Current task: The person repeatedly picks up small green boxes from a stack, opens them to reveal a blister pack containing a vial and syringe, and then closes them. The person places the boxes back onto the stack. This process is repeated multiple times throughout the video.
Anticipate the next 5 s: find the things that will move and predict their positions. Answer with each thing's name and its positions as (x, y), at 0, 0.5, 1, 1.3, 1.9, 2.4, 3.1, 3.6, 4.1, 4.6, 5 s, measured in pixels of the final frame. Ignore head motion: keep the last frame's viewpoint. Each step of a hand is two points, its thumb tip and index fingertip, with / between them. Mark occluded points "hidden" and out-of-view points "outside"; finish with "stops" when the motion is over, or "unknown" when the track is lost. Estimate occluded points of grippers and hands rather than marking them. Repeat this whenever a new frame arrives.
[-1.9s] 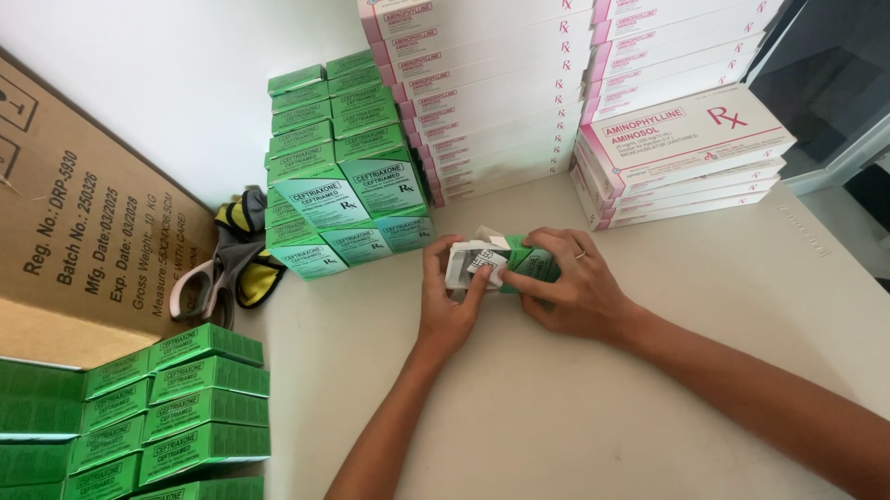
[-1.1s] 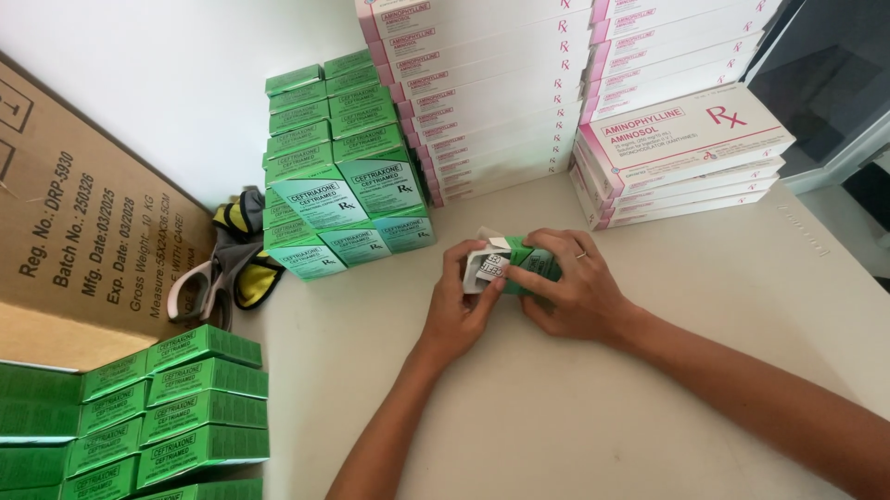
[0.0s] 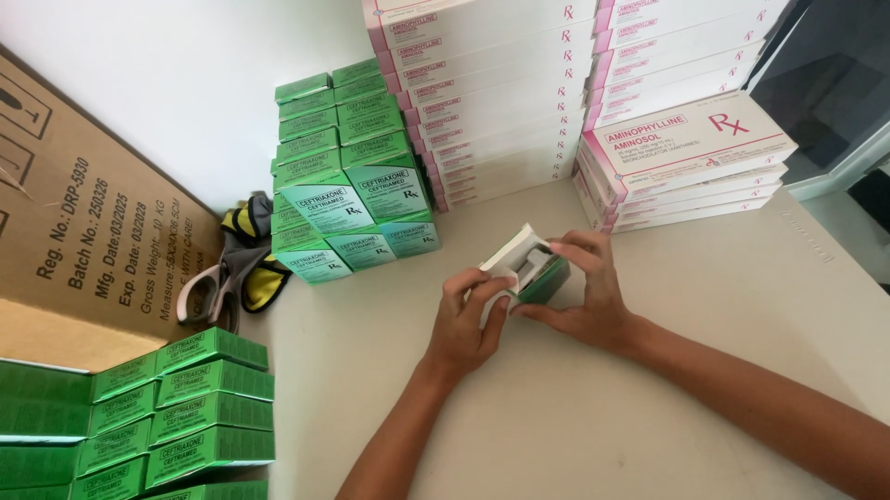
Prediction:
green ceftriaxone box: (533, 274) (519, 293) (521, 295) (525, 306) (529, 308) (536, 307) (531, 299) (530, 300) (535, 304) (531, 305) (481, 275)
left hand: (507, 301)/(506, 285) (498, 295)/(476, 275) (504, 296)/(496, 279) (503, 293)/(494, 288) (512, 309)/(521, 295) (526, 307)/(534, 295) (529, 307)/(525, 269) (521, 304)/(522, 290) (521, 303)/(515, 296) (519, 330)/(518, 301) (463, 284)/(463, 237)
right hand: (520, 306)/(560, 244) (537, 285)/(538, 269) (539, 284)/(555, 262) (538, 289)/(546, 271) (551, 301)/(562, 296) (558, 300)/(571, 292) (559, 289)/(567, 280) (559, 289)/(556, 286) (568, 289)/(559, 288) (551, 307)/(554, 294) (503, 277)/(512, 259)

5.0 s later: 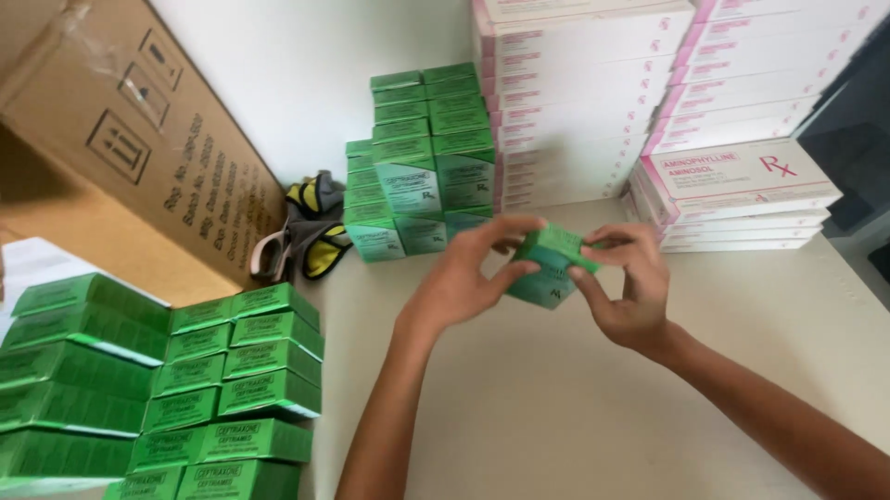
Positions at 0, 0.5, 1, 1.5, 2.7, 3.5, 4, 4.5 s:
green ceftriaxone box: (551, 265) (358, 114) (315, 96) (340, 111) (347, 112) stops
left hand: (535, 270)/(541, 228) (319, 148)/(311, 126) (304, 139)/(287, 125) (326, 150)/(320, 137) (336, 147)/(302, 124) (329, 139)/(306, 118) (226, 110)/(237, 85) (345, 189)/(336, 185)
right hand: (567, 271)/(581, 254) (357, 113)/(361, 91) (293, 75)/(297, 50) (327, 112)/(323, 94) (335, 111)/(335, 99) (347, 72)/(320, 66) (304, 159)/(281, 133) (303, 312)/(284, 281)

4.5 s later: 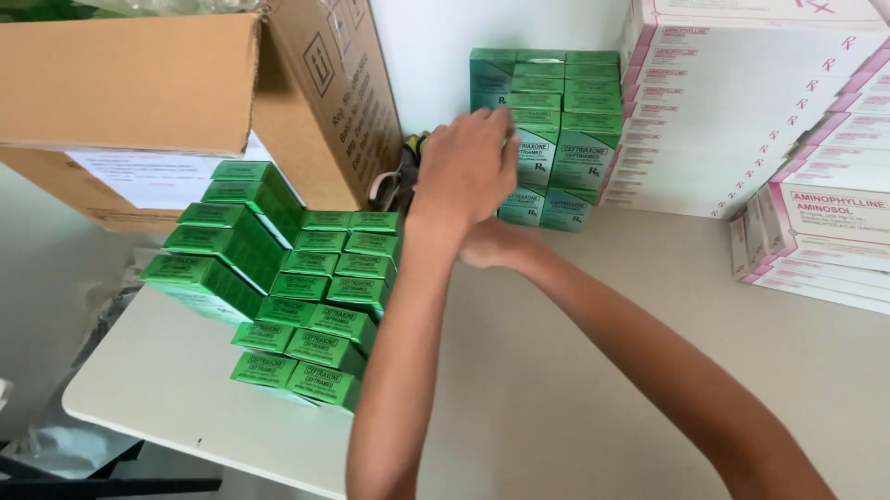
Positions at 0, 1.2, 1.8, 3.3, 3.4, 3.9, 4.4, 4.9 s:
green ceftriaxone box: (375, 222) (389, 221) (400, 226) (665, 288) (663, 290) (660, 288) (658, 291) (675, 307)
left hand: (510, 132)/(501, 129) (375, 225)/(390, 208) (391, 212)/(399, 196) (674, 270)/(691, 248) (679, 271)/(697, 247) (670, 266)/(688, 246) (661, 241)/(672, 248) (689, 293)/(677, 282)
right hand: (430, 234)/(420, 207) (404, 228)/(411, 212) (409, 218)/(406, 209) (700, 279)/(676, 263) (703, 279)/(678, 264) (702, 279)/(676, 265) (697, 282)/(679, 270) (720, 293)/(676, 279)

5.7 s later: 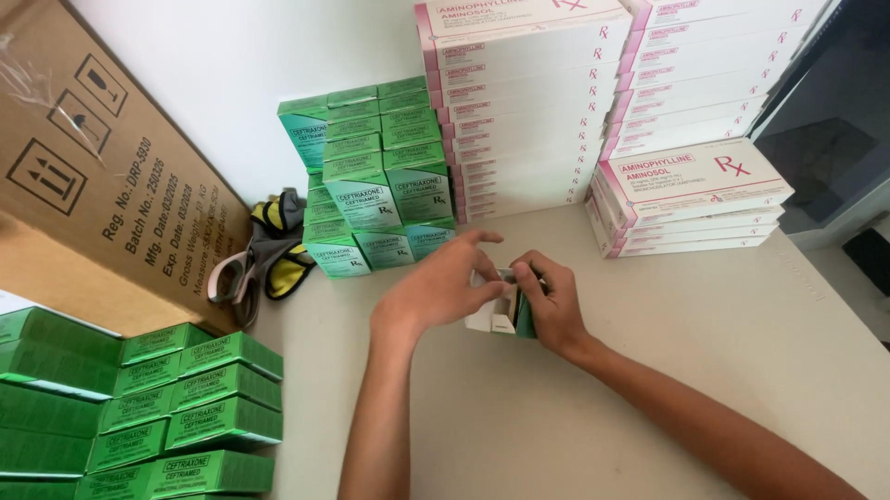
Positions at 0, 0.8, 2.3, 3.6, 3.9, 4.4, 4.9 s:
green ceftriaxone box: (515, 306) (532, 289) (612, 278) (568, 284) (561, 304) (570, 307) (561, 309)
plastic tray with vial and ampoule: (503, 301) (496, 282) (496, 314) (511, 328) stops
left hand: (495, 285)/(497, 287) (516, 291)/(509, 295) (473, 307)/(465, 315) (521, 300)/(528, 237) (522, 307)/(531, 261) (525, 308)/(536, 282) (520, 308)/(526, 271)
right hand: (525, 264)/(518, 277) (510, 261)/(535, 261) (579, 262)/(584, 256) (549, 273)/(548, 246) (530, 287)/(537, 255) (534, 288)/(542, 254) (529, 287)/(540, 263)

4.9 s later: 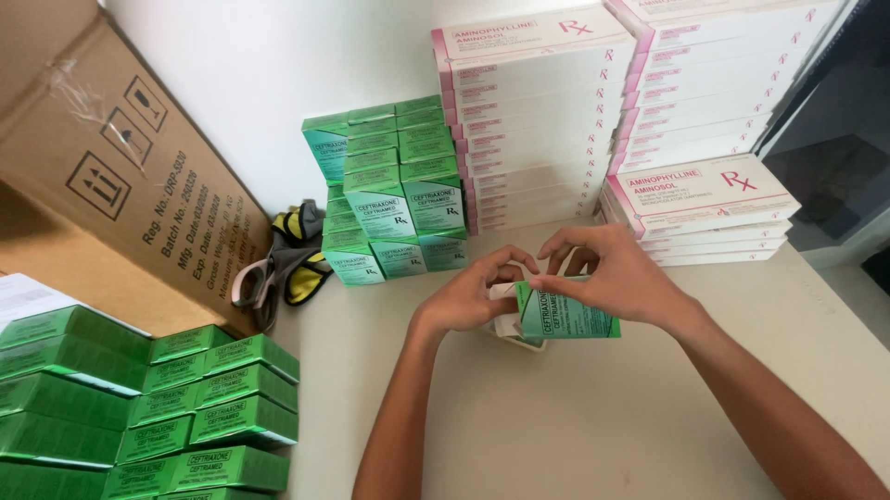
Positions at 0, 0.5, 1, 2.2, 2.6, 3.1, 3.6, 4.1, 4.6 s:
green ceftriaxone box: (566, 308) (568, 275) (566, 274) (573, 244) (567, 266) (564, 269) (579, 262) stops
plastic tray with vial and ampoule: (515, 333) (515, 333) (515, 333) (515, 333) (526, 321) (519, 317) (525, 315) (531, 285) (516, 279)
folded paper leaflet: hidden hidden (505, 264) (507, 316) (505, 323) (501, 312) (505, 302) (524, 269) (508, 270)
left hand: (527, 308)/(533, 274) (518, 270)/(518, 260) (519, 278)/(531, 247) (504, 304)/(502, 296) (515, 318)/(507, 287) (500, 348)/(505, 296) (499, 341)/(520, 269) (519, 307)/(521, 277) (507, 292)/(506, 271)
right hand: (535, 287)/(546, 265) (553, 243)/(569, 240) (552, 240)/(575, 240) (589, 205)/(581, 179) (573, 240)/(569, 222) (550, 260)/(555, 232) (512, 300)/(499, 281) (533, 271)/(533, 245) (518, 283)/(515, 261)

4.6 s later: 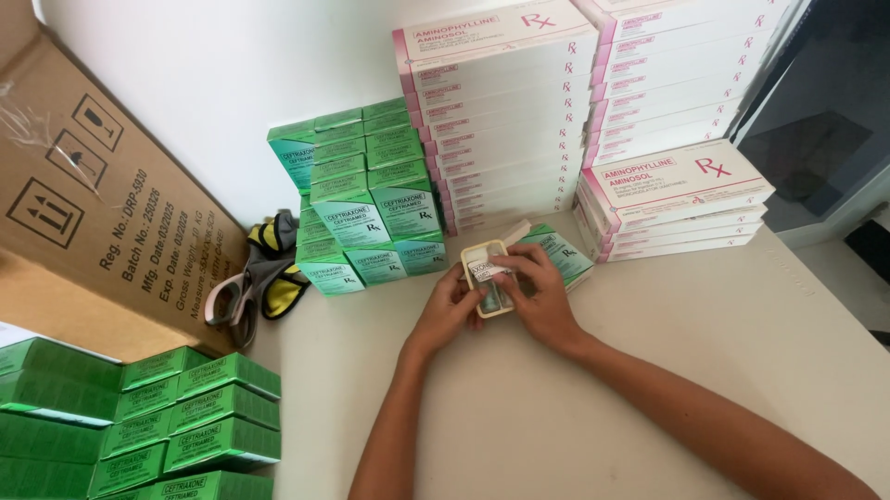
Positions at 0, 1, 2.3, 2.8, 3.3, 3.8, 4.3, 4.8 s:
plastic tray with vial and ampoule: (491, 278) (465, 272) (475, 285) (477, 284) stops
folded paper leaflet: (485, 268) (503, 291) hidden hidden hidden hidden hidden hidden
left hand: (487, 290)/(486, 268) (456, 281)/(458, 244) (494, 273)/(488, 277) (490, 270)/(489, 276) (488, 272)/(491, 273) (491, 274)/(493, 273) stops
right hand: (496, 280)/(492, 258) (512, 275)/(502, 273) (488, 301)/(491, 288) (491, 295)/(487, 287) (488, 298)/(485, 282) (493, 295)/(487, 282) (489, 297)/(484, 280) (495, 289)/(486, 281)

